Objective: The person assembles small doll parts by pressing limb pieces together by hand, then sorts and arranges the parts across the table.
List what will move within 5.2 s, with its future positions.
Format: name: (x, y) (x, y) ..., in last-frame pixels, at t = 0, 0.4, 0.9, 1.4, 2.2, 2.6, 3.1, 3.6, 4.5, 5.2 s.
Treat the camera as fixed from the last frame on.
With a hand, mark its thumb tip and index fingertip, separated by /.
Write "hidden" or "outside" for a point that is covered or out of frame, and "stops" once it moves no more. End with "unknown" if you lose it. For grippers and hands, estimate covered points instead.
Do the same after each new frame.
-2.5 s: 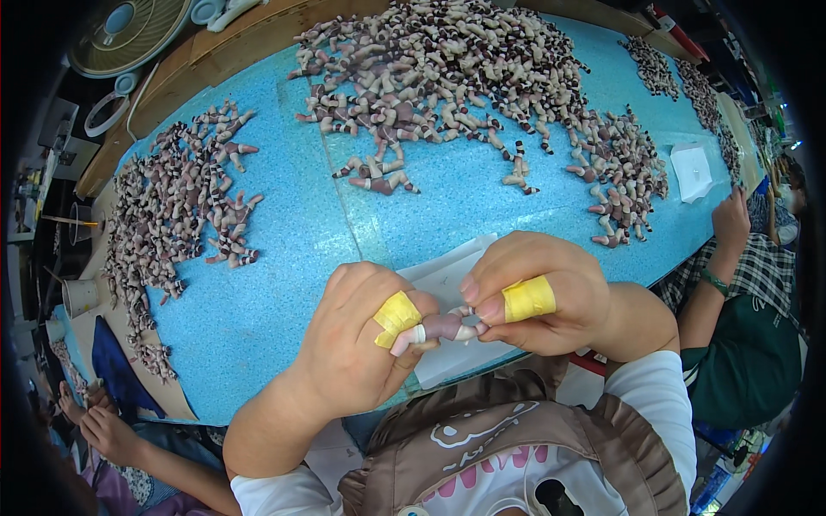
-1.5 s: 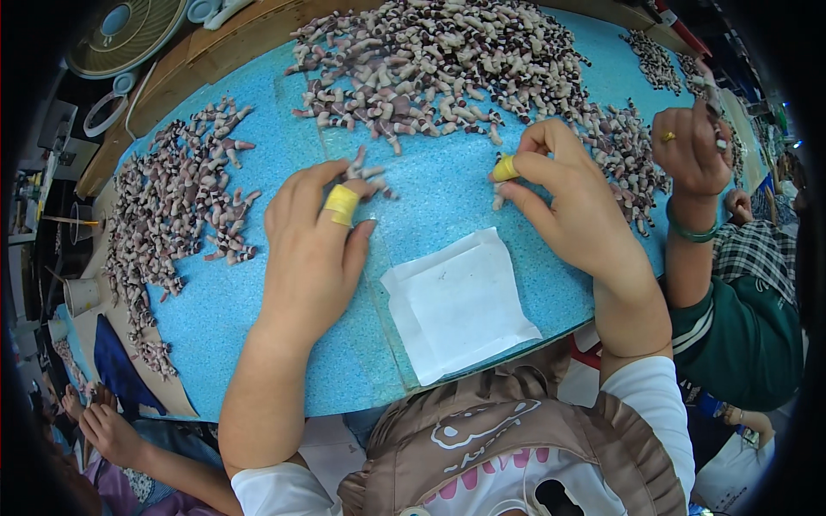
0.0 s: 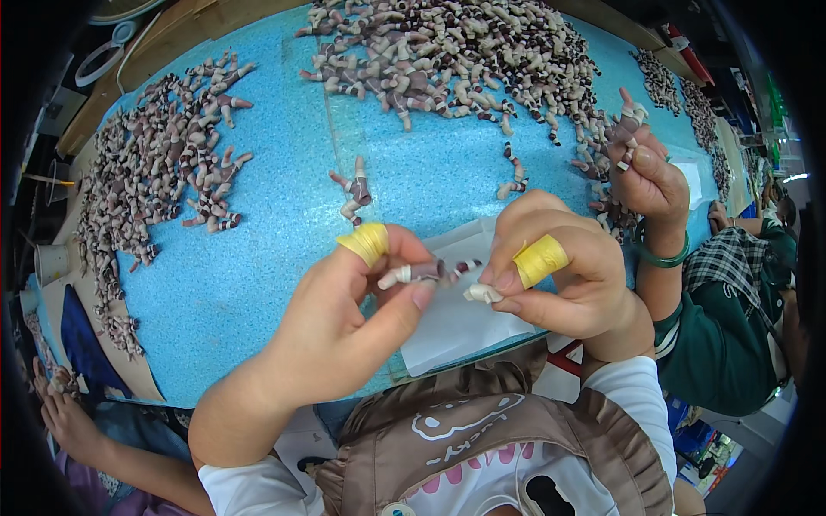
mauve and cream doll body: (423, 272) (426, 280) (413, 290) (453, 294) (427, 293) (430, 300) hidden hidden (415, 288) (417, 290)
cream doll limb with dark tip: (483, 294) (460, 283) (451, 284) (459, 287) (471, 292) (464, 295) hidden hidden hidden hidden
left hand: (428, 292)/(424, 256) (425, 302)/(422, 276) (379, 310)/(379, 286) (371, 318)/(368, 284) (430, 317)/(422, 297) (427, 323)/(418, 292) (415, 358)/(387, 325) (398, 318)/(363, 306) (373, 308)/(358, 300) (361, 298)/(345, 289)
right hand: (494, 312)/(498, 289) (471, 295)/(471, 280) (444, 321)/(459, 300) (461, 325)/(470, 306) (466, 314)/(467, 283) (469, 319)/(464, 295) (455, 349)/(462, 333) (477, 329)/(482, 311) (448, 324)/(456, 303) (441, 317)/(449, 295)

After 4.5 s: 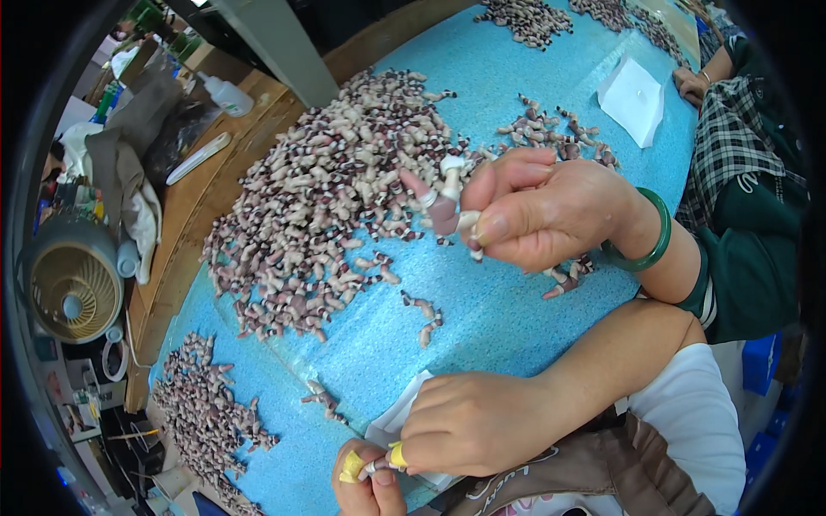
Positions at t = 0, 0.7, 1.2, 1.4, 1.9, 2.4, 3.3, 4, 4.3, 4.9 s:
mauve and cream doll body: (374, 466) (368, 466) (386, 468) (378, 464) (379, 461) (407, 452) (277, 428) hidden hidden hidden
cream doll limb with dark tip: hidden hidden hidden hidden (397, 460) (412, 431) hidden hidden hidden hidden
left hand: (377, 467)/(376, 456) (366, 465)/(364, 453) (382, 470)/(379, 462) (385, 470)/(376, 455) (386, 465)/(373, 456) (431, 461)/(391, 439) (291, 437)/(270, 426) (346, 405)/(322, 382) (334, 404)/(313, 387) (321, 406)/(307, 390)
right hand: (419, 469)/(419, 453) (407, 471)/(407, 453) (470, 200)/(488, 222) (447, 173)/(484, 166) (415, 464)/(421, 445) (439, 435)/(426, 434) (425, 333)/(417, 304) (426, 309)/(413, 282) (417, 321)/(405, 288) (419, 325)/(418, 304)

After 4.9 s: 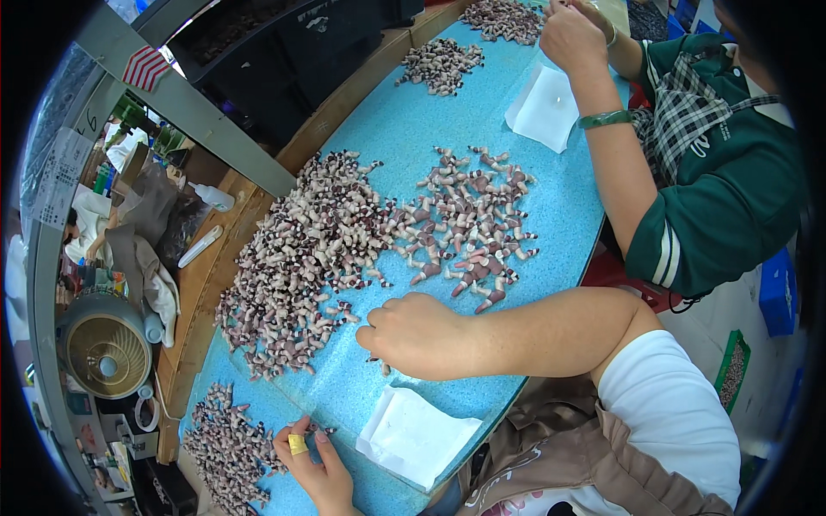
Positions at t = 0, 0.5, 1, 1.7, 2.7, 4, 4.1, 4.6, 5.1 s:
mauve and cream doll body: (315, 431) (306, 426) (322, 428) (340, 436) (362, 446) hidden hidden hidden hidden
cream doll limb with dark tip: hidden (390, 356) (395, 391) (425, 436) (391, 429) hidden hidden hidden hidden
cream doll limb with dark tip: (375, 343) (375, 343) (375, 343) (375, 343) (375, 343) (382, 326) (383, 325) (368, 313) hidden
left hand: (319, 436)/(306, 423) (320, 430)/(303, 420) (339, 433)/(322, 423) (357, 438)/(349, 423) (380, 449)/(373, 433) (282, 413)/(262, 401) (278, 414)/(259, 402) (251, 379)/(235, 365) (235, 334)/(223, 331)
right hand: (387, 360)/(383, 342) (400, 356)/(390, 347) (400, 391)/(390, 382) (428, 434)/(414, 434) (402, 436)/(384, 434) (386, 339)/(388, 322) (386, 339)/(390, 323) (371, 324)/(359, 309) (363, 326)/(351, 321)

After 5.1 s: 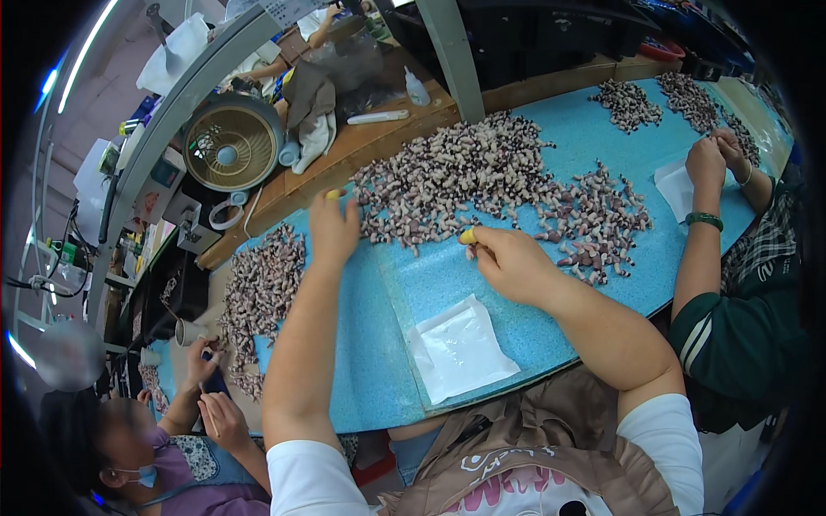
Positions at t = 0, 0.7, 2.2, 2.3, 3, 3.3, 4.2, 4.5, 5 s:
mauve and cream doll body: hidden hidden (359, 218) (355, 240) (382, 282) (385, 284) (426, 335) stops
cream doll limb with dark tip: hidden hidden (460, 237) (461, 240) (460, 342) (458, 357) (435, 332) (436, 329) (429, 331)
bunch of mauve and cream doll bodies: (383, 217) (416, 247) (403, 255) stops
left hand: (354, 201)/(344, 193) (397, 224)/(380, 205) (372, 226)/(372, 226) (362, 248)/(363, 240) (380, 291)/(383, 271) (384, 293)/(391, 275) (430, 345)/(434, 328) (427, 343)/(431, 325) (425, 340)/(431, 335)
right hand: (476, 250)/(469, 242) (457, 273)/(457, 262) (467, 250)/(464, 236) (468, 254)/(464, 239) (479, 350)/(473, 340) (479, 358)/(476, 351) (451, 340)/(443, 329) (446, 343)/(442, 326) (442, 344)/(438, 330)

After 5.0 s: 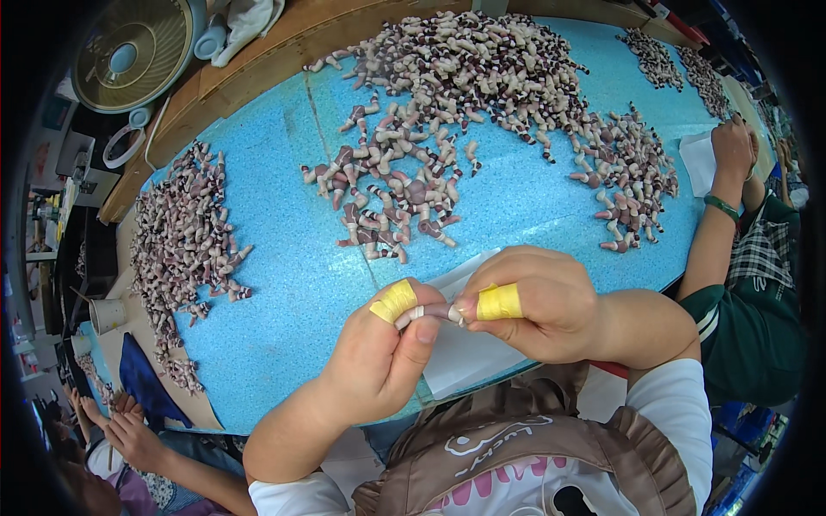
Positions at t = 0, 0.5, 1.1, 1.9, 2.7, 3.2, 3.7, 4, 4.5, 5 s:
mauve and cream doll body: (434, 311) (443, 327) (338, 260) hidden hidden hidden hidden hidden hidden hidden
mauve and cream doll body: hidden hidden hidden (368, 239) (365, 212) (441, 294) (442, 311) (444, 317) (451, 323) (410, 291)
cream doll limb with dark tip: (471, 155) (471, 155) (471, 155) (492, 178) (471, 321) (487, 328) (462, 306) (460, 314) (468, 324) (437, 294)
left hand: (442, 324)/(442, 309) (460, 347)/(448, 316) (317, 268)/(320, 259) (372, 249)/(362, 236) (352, 240)/(349, 217) (421, 304)/(424, 276) (440, 326)/(442, 299) (442, 327)/(445, 305) (449, 335)/(444, 319) (419, 306)/(417, 292)
right hand: (469, 330)/(470, 312) (478, 329)/(487, 312) (477, 278)/(468, 243) (498, 190)/(513, 174) (498, 324)/(494, 317) (501, 335)/(494, 322) (486, 317)/(478, 306) (479, 324)/(463, 311) (479, 333)/(472, 321) (456, 306)/(449, 286)

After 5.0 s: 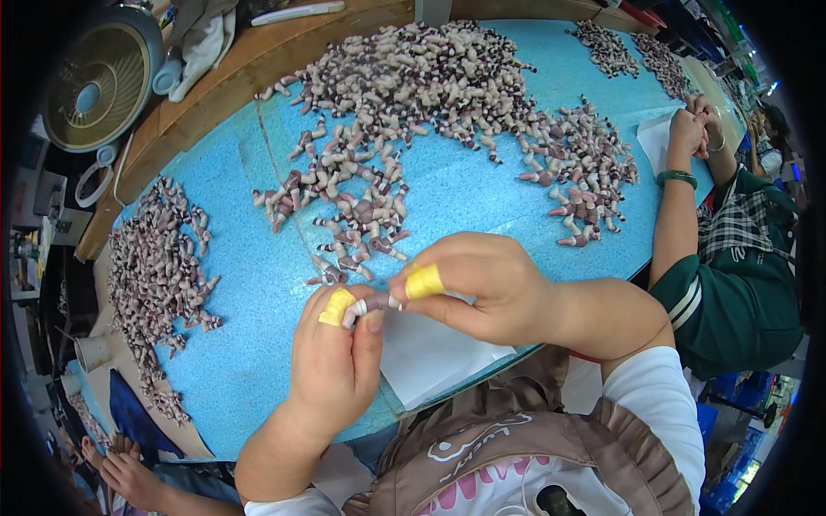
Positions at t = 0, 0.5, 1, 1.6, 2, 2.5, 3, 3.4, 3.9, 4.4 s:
mauve and cream doll body: (374, 303) (209, 227) stops
mauve and cream doll body: (329, 272) (329, 272) (324, 290) (392, 322) (391, 319) (409, 337) (410, 328) (415, 341) (417, 332) (417, 326)
cream doll limb with dark tip: hidden (495, 139) (442, 310) (445, 316) (430, 315) (443, 337) (437, 327) (440, 323) (440, 320) (435, 305)
left hand: (380, 317)/(377, 304) (330, 278)/(322, 245) (336, 290)/(327, 272) (401, 335)/(401, 310) (407, 338)/(407, 312) (417, 358)/(417, 329) (413, 345)/(406, 317) (412, 358)/(416, 316) (413, 346)/(420, 302) (405, 346)/(401, 305)
right hand: (415, 314)/(404, 294) (501, 144)/(516, 136) (463, 315)/(456, 307) (464, 323)/(448, 308) (449, 324)/(436, 311) (451, 350)/(447, 332) (443, 335)/(440, 321) (447, 347)/(451, 324) (445, 342)/(447, 324) (443, 331)/(444, 293)

